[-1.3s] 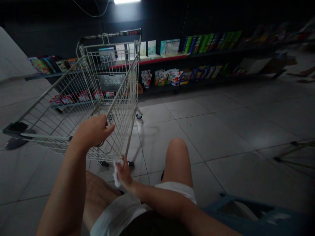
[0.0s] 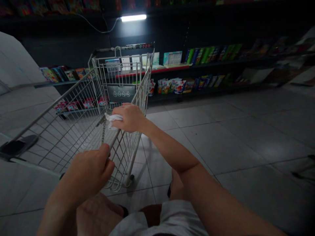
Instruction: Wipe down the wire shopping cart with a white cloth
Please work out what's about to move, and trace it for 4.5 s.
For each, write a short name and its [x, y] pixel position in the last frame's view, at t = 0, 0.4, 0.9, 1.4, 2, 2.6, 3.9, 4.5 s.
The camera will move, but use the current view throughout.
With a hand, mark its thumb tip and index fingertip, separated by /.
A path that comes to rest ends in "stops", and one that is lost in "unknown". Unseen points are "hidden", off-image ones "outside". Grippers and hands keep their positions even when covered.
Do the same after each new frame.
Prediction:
wire shopping cart: [98, 121] [105, 119] [118, 115] [119, 116] [111, 116] [111, 115] [116, 113] [109, 111]
white cloth: [113, 120] [140, 84] [134, 133] [129, 142] [111, 161] [114, 169] [116, 144] [105, 114]
left hand: [109, 158]/[105, 162] [100, 167]/[94, 171] [99, 160]/[92, 161] [95, 155]/[88, 158] [80, 140]/[80, 146] [77, 140]/[76, 146] [92, 120]/[92, 127] [104, 122]/[99, 129]
right hand: [113, 120]/[114, 118] [138, 82]/[139, 82] [132, 131]/[133, 128] [126, 140]/[126, 137] [108, 163]/[106, 158] [114, 167]/[111, 168] [116, 143]/[114, 138] [112, 109]/[107, 108]

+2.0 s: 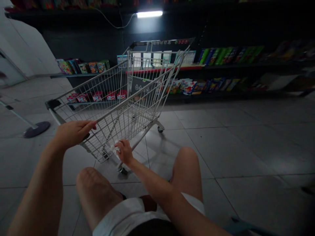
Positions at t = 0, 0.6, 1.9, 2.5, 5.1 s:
white cloth: [117, 149] [118, 156] [123, 132] [117, 103] [150, 133]
left hand: [96, 123]/[93, 129] [92, 122]/[90, 129] [106, 106]/[105, 113] [116, 110]/[110, 116] unknown
right hand: [114, 150]/[113, 145] [119, 155]/[116, 155] [123, 132]/[122, 127] [124, 100]/[119, 98] [154, 133]/[153, 128]

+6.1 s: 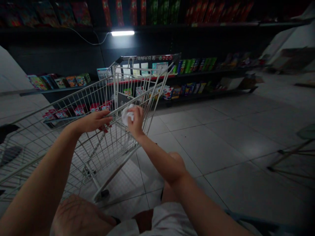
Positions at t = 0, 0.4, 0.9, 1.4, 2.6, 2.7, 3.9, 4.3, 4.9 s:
wire shopping cart: [98, 128] [96, 129] [93, 131] [91, 131] [73, 133] [72, 132] [77, 130] [75, 132] [78, 138]
white cloth: [127, 115] [135, 97] [148, 86] [154, 83] [114, 141] [109, 137] [137, 154] hidden hidden
left hand: [113, 120]/[111, 121] [111, 121]/[109, 122] [104, 126]/[103, 125] [91, 125]/[92, 123] [115, 102]/[117, 107] [116, 102]/[116, 108] [122, 105]/[120, 108] [121, 109]/[115, 111] [119, 121]/[108, 121]
right hand: [132, 115]/[128, 110] [140, 95]/[135, 91] [148, 89]/[144, 85] [155, 85]/[152, 77] [116, 144]/[111, 140] [110, 143]/[105, 140] [153, 159]/[150, 156] unknown

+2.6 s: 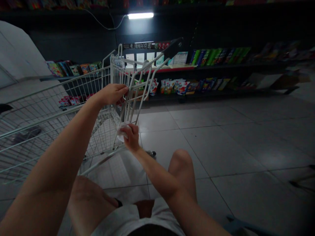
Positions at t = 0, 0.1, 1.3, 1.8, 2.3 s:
wire shopping cart: [84, 118] [83, 117] [88, 116] [85, 117] [89, 123]
white cloth: [122, 131] [117, 126] [144, 146] hidden hidden
left hand: [127, 90]/[128, 97] [127, 90]/[127, 97] [134, 94]/[131, 98] [133, 98]/[125, 100] [130, 110]/[118, 110]
right hand: [123, 134]/[119, 129] [118, 133]/[113, 129] [160, 153]/[157, 150] unknown

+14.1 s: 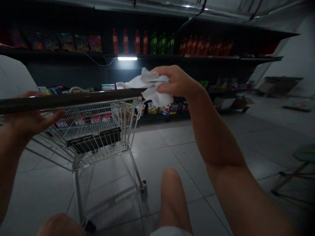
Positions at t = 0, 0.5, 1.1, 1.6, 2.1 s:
wire shopping cart: [86, 131] [84, 132] [83, 134] [84, 135] [87, 138]
white cloth: [150, 87] [121, 98] [133, 111] [118, 124] [123, 163]
left hand: [58, 115]/[60, 107] [111, 102]/[113, 101] [112, 108]/[113, 104] [117, 107]/[116, 104] [125, 111]/[118, 104]
right hand: [158, 88]/[147, 84] [118, 89]/[117, 92] [128, 120]/[126, 113] [113, 136]/[114, 125] [129, 167]/[124, 159]

